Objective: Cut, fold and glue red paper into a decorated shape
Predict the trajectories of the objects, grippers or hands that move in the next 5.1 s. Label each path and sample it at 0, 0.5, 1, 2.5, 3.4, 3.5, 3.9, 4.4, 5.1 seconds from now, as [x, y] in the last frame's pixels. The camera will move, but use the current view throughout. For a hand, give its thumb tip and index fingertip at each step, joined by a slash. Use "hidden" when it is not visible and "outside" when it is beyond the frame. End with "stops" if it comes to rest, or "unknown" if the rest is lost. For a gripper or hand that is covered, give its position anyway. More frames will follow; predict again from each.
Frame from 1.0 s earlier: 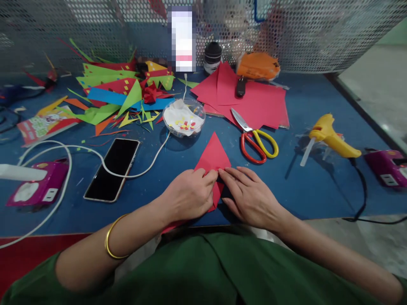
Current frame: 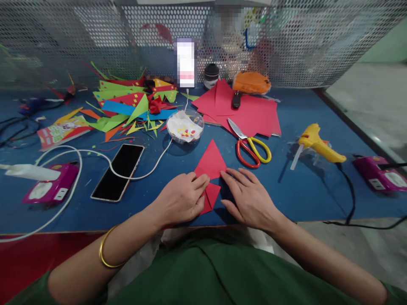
folded red paper shape: [210, 174] [210, 177] [210, 177] [202, 176] [199, 177] [201, 176] [196, 180] [192, 178] [191, 178]
left hand: [205, 194]/[209, 185] [205, 195]/[209, 183] [202, 194]/[209, 181] [216, 202]/[209, 190] [196, 193]/[197, 190] [196, 192]/[198, 189] [191, 193]/[191, 190] [189, 190]/[188, 192] [183, 191]/[185, 192]
right hand: [219, 199]/[219, 175] [215, 203]/[215, 175] [223, 203]/[221, 176] [221, 174]/[218, 174] [247, 197]/[242, 187] [233, 202]/[222, 194] [206, 181]/[202, 179] [197, 185]/[197, 185] [196, 182]/[197, 185]

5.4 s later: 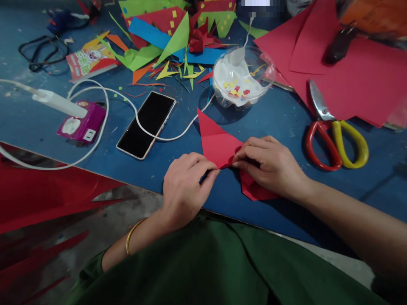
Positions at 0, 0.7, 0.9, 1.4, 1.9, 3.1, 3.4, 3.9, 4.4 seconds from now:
left hand: [217, 167]/[216, 169] [215, 166]/[215, 170] [216, 165]/[215, 170] [217, 164]/[214, 170] [216, 164]/[213, 166] [227, 192]/[229, 168] [218, 204]/[217, 174] [248, 216]/[233, 168] [243, 206]/[228, 168]
right hand: [234, 160]/[235, 163] [237, 161]/[238, 163] [236, 159]/[238, 162] [237, 158]/[239, 161] [238, 159]/[238, 160] [249, 197]/[232, 164] [249, 196]/[234, 164] [270, 178]/[240, 160] [256, 190]/[237, 165]

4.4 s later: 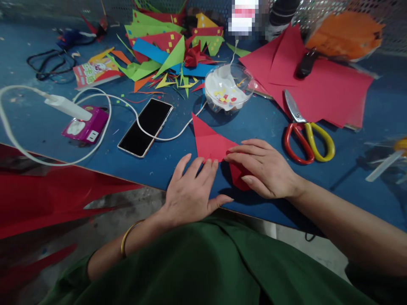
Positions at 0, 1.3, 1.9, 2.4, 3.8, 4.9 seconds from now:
folded red paper shape: [223, 150] [225, 150] [301, 92] [286, 106] [279, 117] [272, 114]
left hand: [232, 196]/[219, 163] [209, 169]/[210, 159] [285, 92]/[264, 107] [282, 103]/[266, 114] [287, 102]/[266, 114] [274, 98]/[261, 109]
right hand: [241, 179]/[226, 160] [225, 150]/[232, 147] [318, 87]/[311, 85] [281, 111]/[277, 101] [270, 116]/[269, 101] [298, 98]/[282, 102]

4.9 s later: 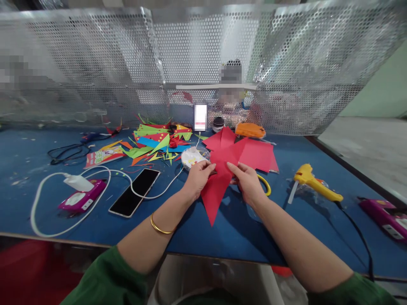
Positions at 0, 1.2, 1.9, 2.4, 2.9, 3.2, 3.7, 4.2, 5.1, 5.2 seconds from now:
folded red paper shape: [221, 171] [225, 168] [223, 172] [221, 180] [222, 182] [223, 184] [219, 175] [220, 180] stops
yellow hot glue gun: [313, 181] [313, 181] [309, 177] [308, 177] [368, 177] [265, 160] [249, 179] [242, 183] stops
left hand: [218, 164]/[216, 169] [219, 166]/[220, 170] [222, 172]/[223, 177] [226, 171]/[227, 175] [223, 174]/[228, 170] [224, 174]/[229, 173] [220, 164]/[222, 165] [222, 167]/[227, 168] stops
right hand: [226, 163]/[225, 164] [227, 163]/[230, 166] [314, 188]/[316, 188] [306, 184]/[315, 184] [337, 178]/[331, 174] [250, 164]/[247, 166] [238, 183]/[237, 181] [235, 188]/[240, 188] [233, 188]/[242, 190] [233, 188]/[242, 191]

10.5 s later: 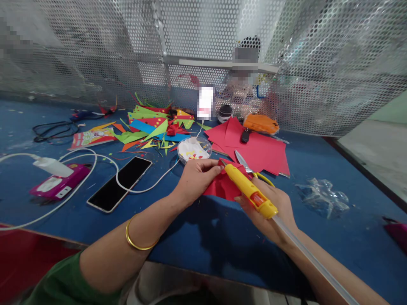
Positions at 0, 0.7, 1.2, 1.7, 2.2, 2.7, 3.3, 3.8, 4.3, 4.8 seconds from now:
folded red paper shape: [219, 185] [223, 180] [226, 178] [227, 180] [227, 183] [227, 182] [232, 191] [232, 194] [229, 193] [229, 190]
yellow hot glue gun: [250, 191] [272, 188] [293, 158] [347, 192] [345, 196] [342, 202] stops
left hand: [224, 168]/[230, 167] [224, 166]/[227, 169] [223, 165]/[225, 171] [224, 167]/[225, 174] [225, 169]/[230, 172] [220, 165]/[232, 174] [231, 178]/[227, 189] [231, 181]/[226, 189] [229, 179]/[225, 187] [229, 177]/[224, 185]
right hand: [238, 192]/[251, 200] [251, 190]/[253, 194] [276, 156]/[273, 168] [323, 193]/[347, 205] [283, 168]/[277, 165] [238, 167]/[236, 170] [239, 167]/[234, 171] [233, 174]/[232, 172] [230, 183]/[230, 178] [232, 180]/[232, 175]

